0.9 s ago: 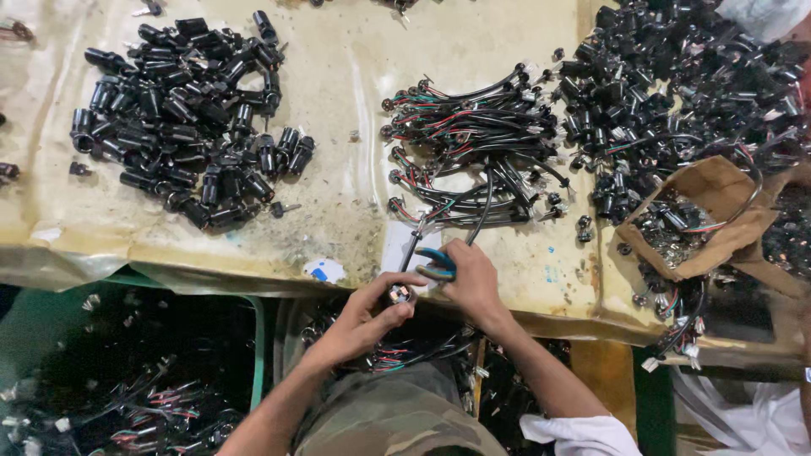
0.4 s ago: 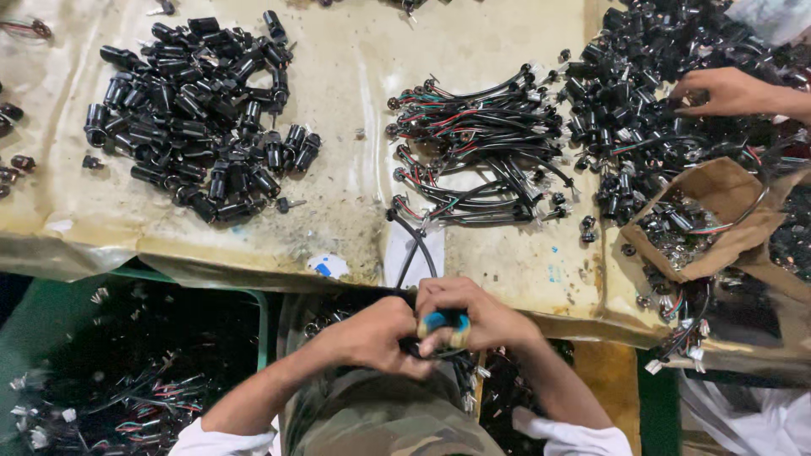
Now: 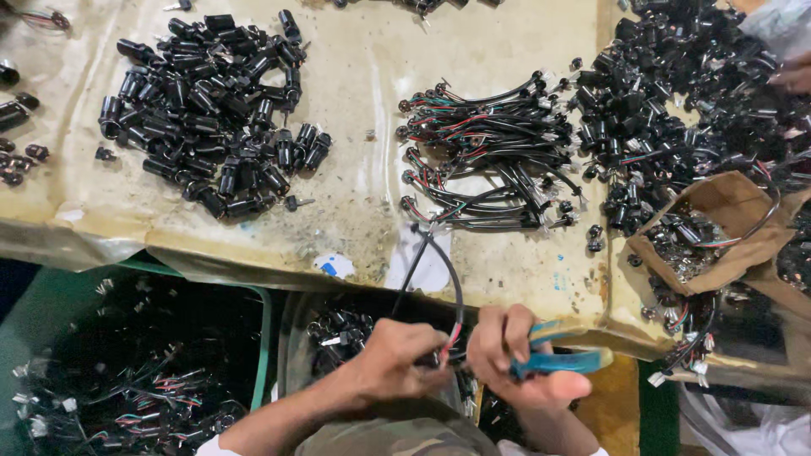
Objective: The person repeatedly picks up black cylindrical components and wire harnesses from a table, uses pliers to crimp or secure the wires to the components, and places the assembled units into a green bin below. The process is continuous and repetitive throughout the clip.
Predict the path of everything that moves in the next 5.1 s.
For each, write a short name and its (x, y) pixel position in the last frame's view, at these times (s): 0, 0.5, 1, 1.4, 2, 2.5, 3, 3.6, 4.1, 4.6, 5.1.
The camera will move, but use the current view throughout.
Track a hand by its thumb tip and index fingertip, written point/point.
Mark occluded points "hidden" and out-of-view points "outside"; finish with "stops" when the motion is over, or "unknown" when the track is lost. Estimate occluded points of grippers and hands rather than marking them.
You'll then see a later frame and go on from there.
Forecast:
blue-handled pliers: (547, 352) (525, 350) (456, 308) (453, 298) (489, 271) (501, 239) (438, 277) (417, 263) (418, 263) (423, 264) (441, 337)
black cylindrical lock barrel: (428, 360) (433, 371) (414, 315) (415, 309) (357, 364) hidden hidden hidden hidden hidden hidden
black wire harness: (454, 281) (453, 288) (439, 249) (441, 252) (439, 369) (436, 355) hidden hidden hidden hidden hidden
black wire harness: (409, 275) (409, 275) (409, 275) (409, 275) (416, 282) (422, 242) (462, 209) (475, 201) (476, 198) (460, 196) (440, 260)
black cylindrical lock barrel: hidden hidden hidden hidden hidden hidden hidden (372, 191) (373, 190) (398, 233) (379, 297)
left hand: (443, 374)/(442, 352) (461, 382)/(443, 370) (434, 334)/(427, 307) (430, 319)/(425, 300) (377, 386)/(388, 382) (388, 391)/(416, 382) (350, 215)/(346, 186) (366, 216)/(359, 183) (382, 206)/(374, 181) (404, 255)/(396, 228) (376, 287)/(389, 294)
right hand: (526, 348)/(501, 352) (515, 366)/(490, 372) (426, 310)/(433, 298) (424, 299)/(434, 296) (454, 285)/(463, 273) (480, 229)/(486, 221) (454, 268)/(446, 261) (416, 271)/(422, 256) (419, 279)/(418, 246) (417, 280)/(422, 254) (420, 326)/(427, 318)

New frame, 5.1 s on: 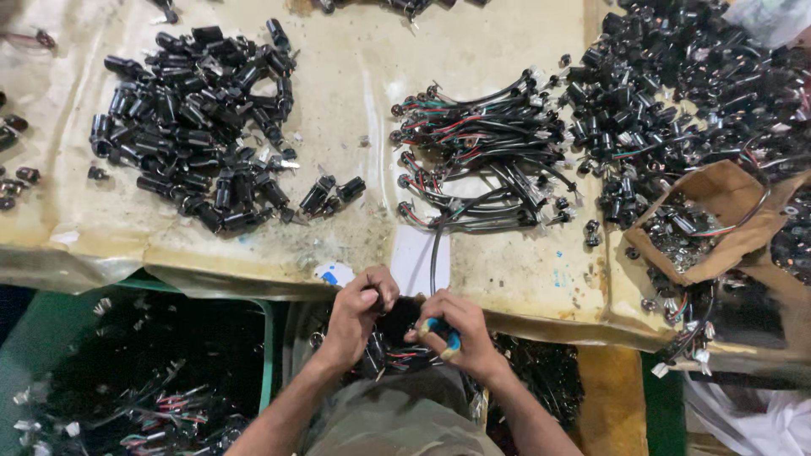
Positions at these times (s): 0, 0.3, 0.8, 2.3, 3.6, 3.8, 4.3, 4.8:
blue-handled pliers: (440, 336) (493, 306) (507, 307) (479, 223) (420, 253) (414, 265) (435, 313) (442, 333)
black wire harness: (435, 260) (470, 245) (471, 241) (420, 382) hidden hidden hidden hidden
black cylindrical lock barrel: (375, 299) (387, 289) (397, 300) (359, 382) hidden hidden hidden hidden
black cylindrical lock barrel: (317, 195) (317, 195) (317, 195) (317, 195) (387, 254) (376, 258) (377, 301) (401, 342)
black wire harness: hidden hidden hidden (434, 235) (455, 199) (448, 204) (430, 239) (410, 254)
left hand: (372, 290)/(386, 296) (388, 283)/(396, 290) (415, 312)/(415, 299) (381, 402)/(404, 379) (402, 275)/(401, 250) (389, 270)/(391, 239) (373, 283)/(385, 293) (426, 366)/(420, 345)
right hand: (419, 326)/(425, 318) (457, 300)/(470, 293) (452, 303)/(467, 295) (454, 238)/(465, 238) (419, 267)/(418, 246) (412, 273)/(418, 255) (407, 310)/(417, 301) (419, 349)/(422, 330)

